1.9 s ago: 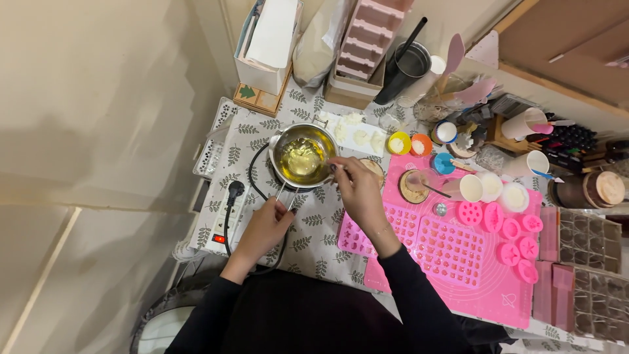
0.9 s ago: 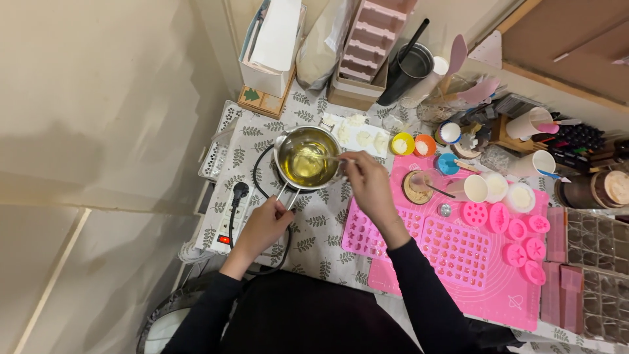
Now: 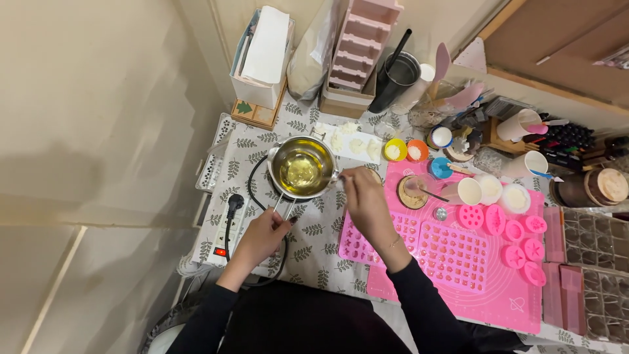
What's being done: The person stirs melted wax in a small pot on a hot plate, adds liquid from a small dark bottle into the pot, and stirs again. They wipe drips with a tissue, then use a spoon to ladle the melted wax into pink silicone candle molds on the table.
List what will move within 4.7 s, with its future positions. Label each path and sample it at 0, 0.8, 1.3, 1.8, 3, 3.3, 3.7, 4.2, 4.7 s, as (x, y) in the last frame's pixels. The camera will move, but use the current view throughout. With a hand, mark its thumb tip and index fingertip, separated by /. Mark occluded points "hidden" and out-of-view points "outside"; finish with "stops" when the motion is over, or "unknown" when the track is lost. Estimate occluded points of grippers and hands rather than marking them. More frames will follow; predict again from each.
clear stirring rod: (329, 177) (321, 166) (334, 174) (322, 159) (324, 175) (325, 170) (327, 173) (325, 166) (324, 160)
right hand: (343, 180)/(338, 175) (345, 168)/(340, 166) (350, 169)/(346, 169) (347, 154)/(341, 153) (347, 159)/(342, 159) (341, 160)/(336, 160) (343, 159)/(339, 160) (351, 154)/(346, 156) (346, 152)/(341, 150)

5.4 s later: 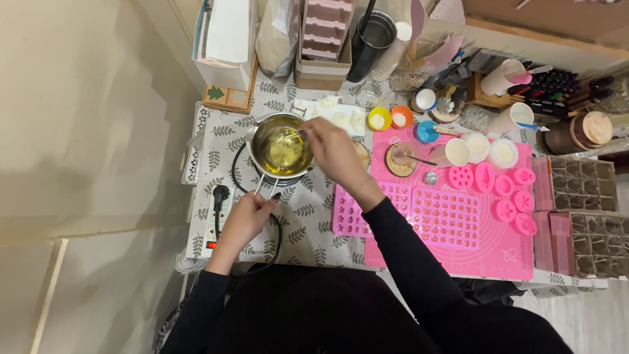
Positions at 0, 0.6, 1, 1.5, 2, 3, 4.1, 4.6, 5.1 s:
clear stirring rod: (292, 136) (309, 149) (310, 145) (303, 129) (292, 136) (296, 133) (300, 135) (297, 131) (291, 139)
right hand: (313, 129)/(309, 126) (322, 136)/(317, 136) (321, 128)/(319, 131) (322, 119)/(319, 119) (309, 136)/(305, 132) (323, 119)/(318, 118) (317, 121)/(312, 123) (318, 119)/(315, 120) (307, 135)/(302, 132)

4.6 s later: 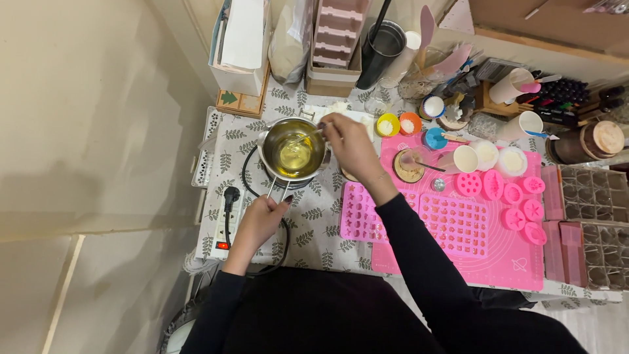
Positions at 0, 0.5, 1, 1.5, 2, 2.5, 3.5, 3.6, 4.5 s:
clear stirring rod: (308, 136) (302, 143) (318, 145) (318, 130) (308, 136) (313, 147) (313, 141) (317, 152) (327, 169)
left hand: (286, 204)/(275, 217) (287, 202)/(274, 215) (286, 203)/(276, 213) (286, 202)/(275, 213) (288, 203)/(277, 215) (287, 205)/(275, 217) (287, 206)/(275, 216) (287, 205)/(275, 216) (268, 207)/(247, 187)
right hand: (329, 123)/(325, 125) (317, 139)/(312, 136) (325, 140)/(322, 142) (330, 130)/(328, 128) (333, 129)/(327, 127) (327, 144)/(321, 144) (334, 132)/(328, 133) (330, 141)/(324, 143) (352, 194)/(345, 181)

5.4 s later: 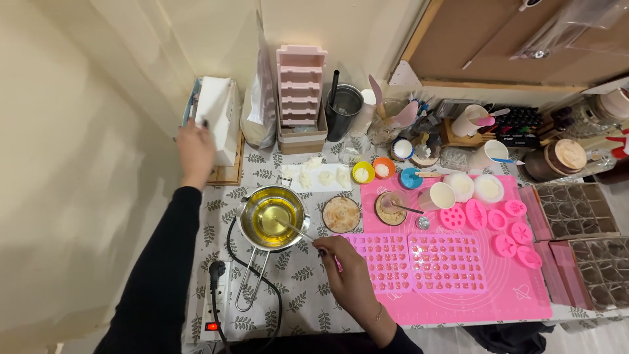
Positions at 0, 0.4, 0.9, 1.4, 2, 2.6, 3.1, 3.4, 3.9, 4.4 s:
clear stirring rod: (297, 231) (297, 231) (296, 231) (296, 233) (300, 228) (303, 231) (306, 232) (304, 230) (323, 223) (306, 224)
white paper tissue: (215, 110) (171, 112) (206, 139) (196, 156) (166, 212) (152, 254) (145, 253) (154, 267) (185, 259) (204, 247)
left hand: (210, 133)/(208, 132) (126, 140)/(130, 143) (185, 154)/(193, 154) (175, 174)/(181, 170) (147, 212)/(158, 199) (123, 233)/(125, 230) (76, 264)/(98, 233) (139, 254)/(120, 242) (175, 254)/(136, 230) (181, 245)/(182, 224)
right hand: (327, 254)/(318, 243) (325, 256)/(318, 243) (324, 256)/(317, 245) (327, 258)/(319, 247) (326, 243)/(320, 240) (328, 244)/(321, 241) (329, 244)/(323, 243) (329, 245)/(323, 244) (360, 235)/(349, 232) (338, 239)/(331, 236)

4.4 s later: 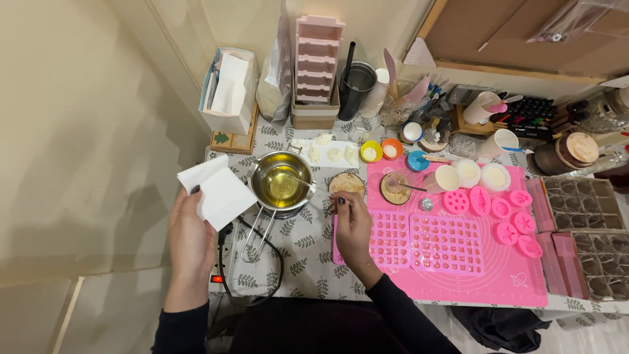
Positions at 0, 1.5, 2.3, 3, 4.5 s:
clear stirring rod: (313, 186) (570, 279) (580, 268) (607, 273) (594, 253)
white paper tissue: (218, 191) (474, 298) (554, 303) (524, 299) (524, 292)
left hand: (198, 193)/(198, 176) (479, 298)/(484, 303) (550, 292)/(533, 291) (503, 280)/(509, 289) (515, 278)/(520, 281)
right hand: (342, 201)/(335, 199) outside/(622, 272) (606, 250)/(601, 256) outside (621, 239)/(610, 235)

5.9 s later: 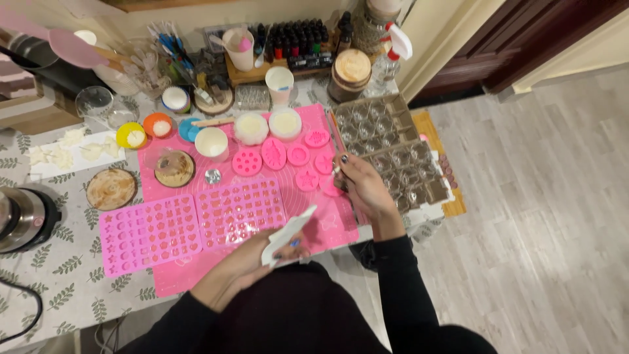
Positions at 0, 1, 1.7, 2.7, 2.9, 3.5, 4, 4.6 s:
clear stirring rod: (335, 175) (191, 34) (217, 105) (171, 112) (167, 110) (167, 110) (167, 110) hidden
white paper tissue: (288, 234) (154, 228) (105, 189) (109, 198) (155, 175) (303, 217) (325, 212) (303, 203)
left hand: (289, 235)/(301, 238) (152, 237)/(165, 229) (104, 205)/(124, 200) (110, 216)/(127, 212) (150, 195)/(168, 197) (286, 213)/(287, 216) (311, 173)/(310, 154) outside
right hand: (340, 164)/(333, 165) (212, 4)/(213, 8) (221, 80)/(217, 84) (178, 114)/(186, 106) (199, 135)/(202, 145) (318, 223)/(313, 217) (330, 223)/(334, 227) (182, 173)/(186, 156)

